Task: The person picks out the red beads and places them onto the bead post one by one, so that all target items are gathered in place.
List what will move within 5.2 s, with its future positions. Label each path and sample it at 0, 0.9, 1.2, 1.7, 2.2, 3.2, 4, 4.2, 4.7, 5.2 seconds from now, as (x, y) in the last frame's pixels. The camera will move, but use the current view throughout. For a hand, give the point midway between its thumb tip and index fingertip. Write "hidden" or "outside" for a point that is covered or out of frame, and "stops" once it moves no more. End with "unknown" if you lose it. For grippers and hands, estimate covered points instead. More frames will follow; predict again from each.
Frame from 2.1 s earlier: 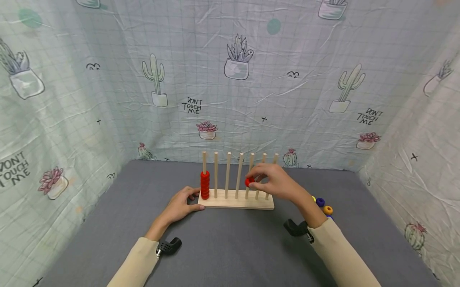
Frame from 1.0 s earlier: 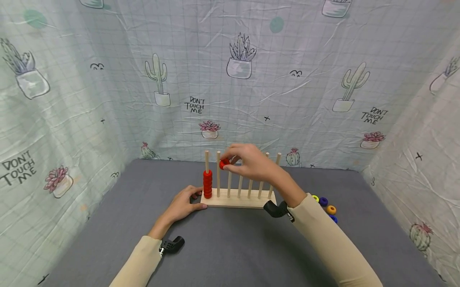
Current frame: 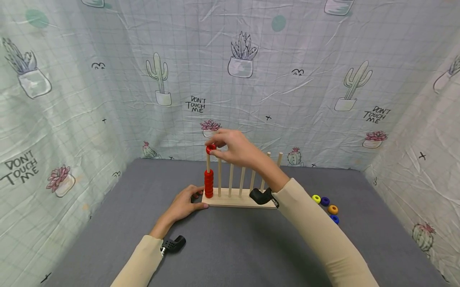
red wooden bead: (211, 148) (209, 149) (208, 149) (209, 151) (208, 151) (208, 169) stops
right hand: (207, 150) (204, 148) (205, 149) (204, 151) (205, 149) (212, 147) (237, 176) (244, 183) (267, 197) (287, 204)

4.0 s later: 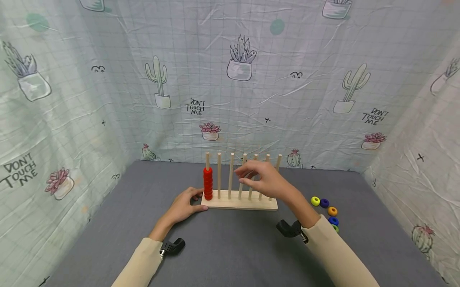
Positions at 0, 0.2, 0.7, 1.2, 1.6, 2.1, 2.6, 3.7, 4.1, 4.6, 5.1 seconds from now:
red wooden bead: hidden hidden (317, 230) (317, 230) (317, 230) (317, 230) (317, 229) (314, 224) (309, 219) (300, 214) (293, 209)
right hand: (236, 179) (243, 186) (266, 199) (287, 206) (297, 213) (306, 221) (315, 228) (311, 227) (306, 223) (297, 216) (290, 211)

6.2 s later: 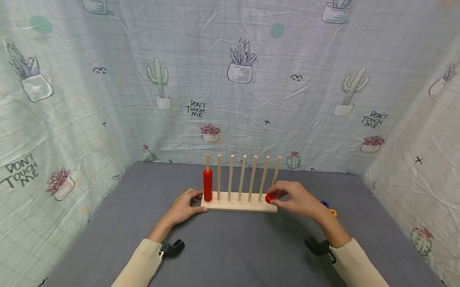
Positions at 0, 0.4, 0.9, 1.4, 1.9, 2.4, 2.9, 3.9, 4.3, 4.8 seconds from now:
red wooden bead: (270, 198) (263, 193) (257, 189) (252, 184) (247, 178) (240, 174) (235, 168) (223, 158) (217, 154) (211, 150)
right hand: (268, 200) (260, 196) (253, 191) (249, 186) (244, 181) (237, 177) (232, 170) (220, 159) (214, 155) (207, 151)

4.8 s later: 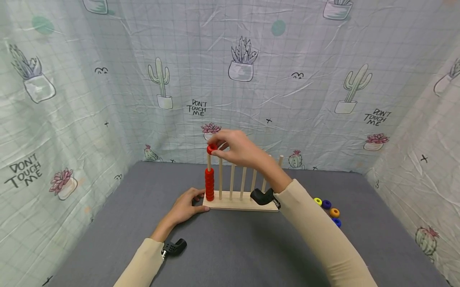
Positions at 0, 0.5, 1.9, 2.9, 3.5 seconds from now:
red wooden bead: (212, 149) (210, 150) (208, 153) (208, 153) (209, 166)

